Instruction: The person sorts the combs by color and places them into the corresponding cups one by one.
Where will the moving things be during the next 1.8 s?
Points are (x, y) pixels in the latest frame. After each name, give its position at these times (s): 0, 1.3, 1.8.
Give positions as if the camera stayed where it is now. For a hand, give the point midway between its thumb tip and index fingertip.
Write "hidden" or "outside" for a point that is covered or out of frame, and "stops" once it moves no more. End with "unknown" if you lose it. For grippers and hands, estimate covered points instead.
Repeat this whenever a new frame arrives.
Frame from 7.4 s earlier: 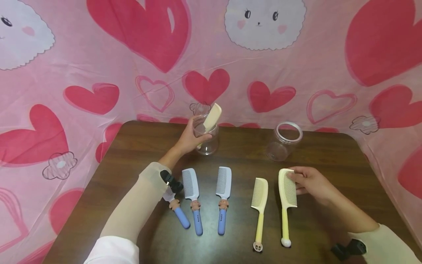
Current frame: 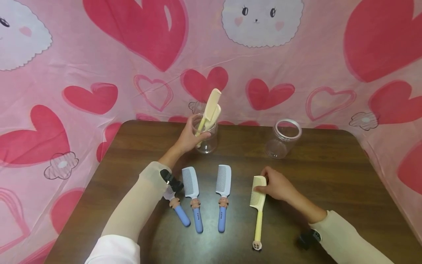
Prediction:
yellow comb with brown-patterned end: (260, 210) (260, 168) (254, 132)
right hand: (260, 186) (278, 139) (281, 106)

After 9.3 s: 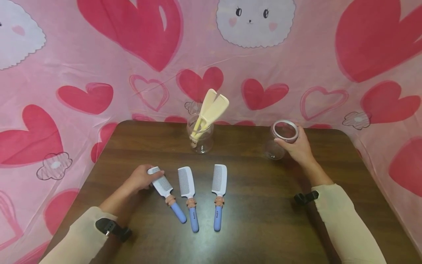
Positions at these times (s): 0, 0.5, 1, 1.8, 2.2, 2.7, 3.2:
blue comb with bear decoration: (167, 195) (167, 196) (168, 173) (206, 129) (234, 120) (257, 108) (268, 111)
left hand: (158, 175) (154, 170) (147, 149) (179, 102) (210, 92) (235, 83) (253, 87)

